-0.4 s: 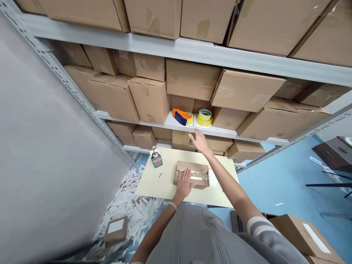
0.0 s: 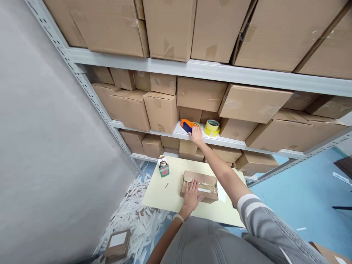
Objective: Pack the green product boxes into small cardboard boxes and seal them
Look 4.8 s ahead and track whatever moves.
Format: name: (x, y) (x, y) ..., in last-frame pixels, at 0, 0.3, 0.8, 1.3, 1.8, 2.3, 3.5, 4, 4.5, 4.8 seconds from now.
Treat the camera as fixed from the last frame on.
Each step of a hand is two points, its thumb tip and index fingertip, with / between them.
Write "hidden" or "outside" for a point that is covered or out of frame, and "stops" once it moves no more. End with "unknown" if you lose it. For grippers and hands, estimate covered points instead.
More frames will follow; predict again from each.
blue and orange tape dispenser: (190, 127) (191, 129) (207, 151) (216, 181) (216, 181) (215, 181) (206, 180) stops
left hand: (201, 194)/(199, 182) (201, 194)/(199, 182) (200, 193)/(199, 181) (204, 195)/(200, 182) (203, 178)/(205, 178) (204, 179)/(203, 178) (182, 168)/(182, 168) (186, 176)/(186, 176) (187, 179)/(182, 173) (188, 187)/(191, 170)
right hand: (189, 132)/(191, 127) (192, 132)/(191, 130) (217, 152)/(214, 156) (224, 173)/(228, 182) (223, 173)/(227, 182) (223, 173)/(227, 182) (214, 173)/(216, 184) (211, 174)/(211, 184) stops

